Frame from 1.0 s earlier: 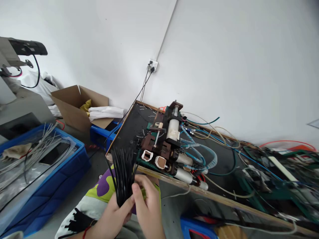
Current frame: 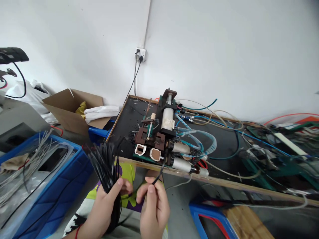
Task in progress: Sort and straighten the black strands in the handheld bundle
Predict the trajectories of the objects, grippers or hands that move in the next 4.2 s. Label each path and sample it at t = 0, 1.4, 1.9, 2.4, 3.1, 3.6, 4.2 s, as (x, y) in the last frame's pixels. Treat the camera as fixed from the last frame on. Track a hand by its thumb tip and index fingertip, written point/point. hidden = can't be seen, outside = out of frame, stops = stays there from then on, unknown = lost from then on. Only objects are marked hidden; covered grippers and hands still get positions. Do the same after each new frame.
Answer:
bundle of black cable strands: (110, 183) (115, 160) (118, 157) (116, 159) stops
left hand: (124, 178)/(126, 186) (130, 155)/(125, 156) (122, 148)/(125, 149) (128, 154)/(125, 159) (126, 150)/(122, 156) (123, 148)/(125, 152) (130, 155)/(124, 156)
right hand: (151, 186)/(144, 180) (133, 177)/(125, 187) (147, 169)/(145, 176) (138, 176)/(131, 188) (139, 177)/(134, 195) (150, 171)/(146, 182) (130, 179)/(124, 195)

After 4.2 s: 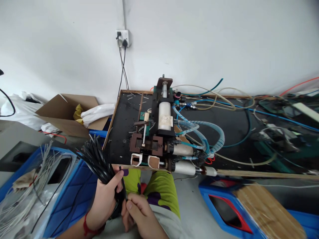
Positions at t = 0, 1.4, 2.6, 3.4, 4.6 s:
bundle of black cable strands: (108, 177) (109, 175) (106, 177) (110, 192) (112, 178)
left hand: (124, 170)/(119, 170) (117, 167)/(120, 170) (117, 169)/(118, 174) (129, 189)/(124, 194) (121, 170)/(123, 174)
right hand: (127, 199)/(124, 214) (147, 182)/(147, 193) (145, 181)/(145, 193) (174, 212)/(179, 231) (143, 186)/(138, 198)

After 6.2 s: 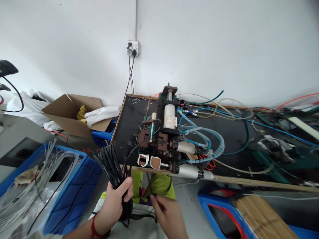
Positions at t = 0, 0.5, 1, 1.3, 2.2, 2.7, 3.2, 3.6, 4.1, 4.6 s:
bundle of black cable strands: (117, 181) (123, 186) (116, 180) (115, 175) (115, 175) (113, 179) (114, 187) (118, 187) (115, 176) (115, 174)
left hand: (132, 176)/(127, 186) (138, 186)/(135, 193) (130, 173)/(125, 186) (125, 167)/(127, 171) (124, 167)/(127, 173) (126, 173)/(121, 184) (133, 186)/(127, 189) (134, 184)/(135, 188) (127, 168)/(129, 170) (126, 168)/(128, 171)
right hand: (151, 199)/(158, 213) (141, 181)/(139, 191) (134, 191)/(131, 202) (153, 177)/(149, 190) (151, 172)/(149, 184) (149, 178)/(144, 195) (168, 201)/(179, 212) (152, 181)/(144, 192) (147, 184)/(143, 201) (150, 172)/(148, 184)

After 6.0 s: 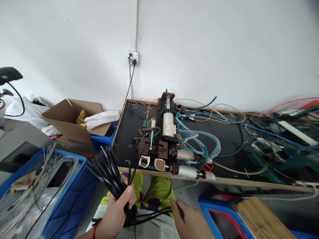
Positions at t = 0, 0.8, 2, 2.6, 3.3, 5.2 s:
bundle of black cable strands: (117, 188) (123, 182) (112, 185) (111, 180) (111, 173) (113, 186)
left hand: (132, 184)/(128, 185) (137, 176)/(136, 174) (127, 180)/(124, 175) (123, 171)/(124, 174) (119, 164)/(124, 167) (125, 178)/(124, 180)
right hand: (170, 200)/(171, 216) (142, 183)/(138, 195) (154, 178)/(147, 195) (131, 188)/(139, 207) (155, 179)/(153, 197) outside/(172, 235)

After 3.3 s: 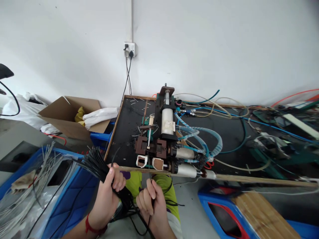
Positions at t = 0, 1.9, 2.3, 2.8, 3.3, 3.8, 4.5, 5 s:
bundle of black cable strands: (106, 175) (108, 189) (114, 204) (117, 183) (109, 176) (110, 174) (116, 175) (116, 175)
left hand: (114, 165)/(119, 168) (120, 181)/(120, 182) (134, 205)/(133, 202) (132, 180)/(134, 178) (123, 166)/(123, 167) (121, 165)/(122, 166) (129, 170)/(129, 170) (125, 168)/(130, 171)
right hand: (152, 179)/(151, 198) (182, 238)/(171, 234) (172, 197)/(163, 184) (144, 194)/(138, 196) (140, 199)/(136, 199) (138, 191)/(130, 203) (147, 182)/(140, 181) (148, 181)/(142, 178)

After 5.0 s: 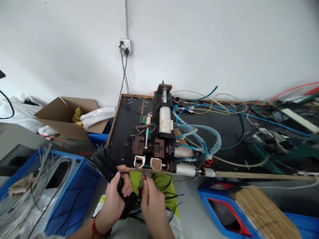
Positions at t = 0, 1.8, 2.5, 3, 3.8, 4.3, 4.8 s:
bundle of black cable strands: (113, 177) (110, 200) (107, 185) (108, 183) (106, 186) (109, 199) (109, 193)
right hand: (146, 182)/(140, 179) (157, 202)/(148, 213) (148, 181)/(145, 193) (145, 173)/(143, 182) (145, 174)/(142, 182) (170, 200)/(173, 215) (156, 188)/(147, 190)

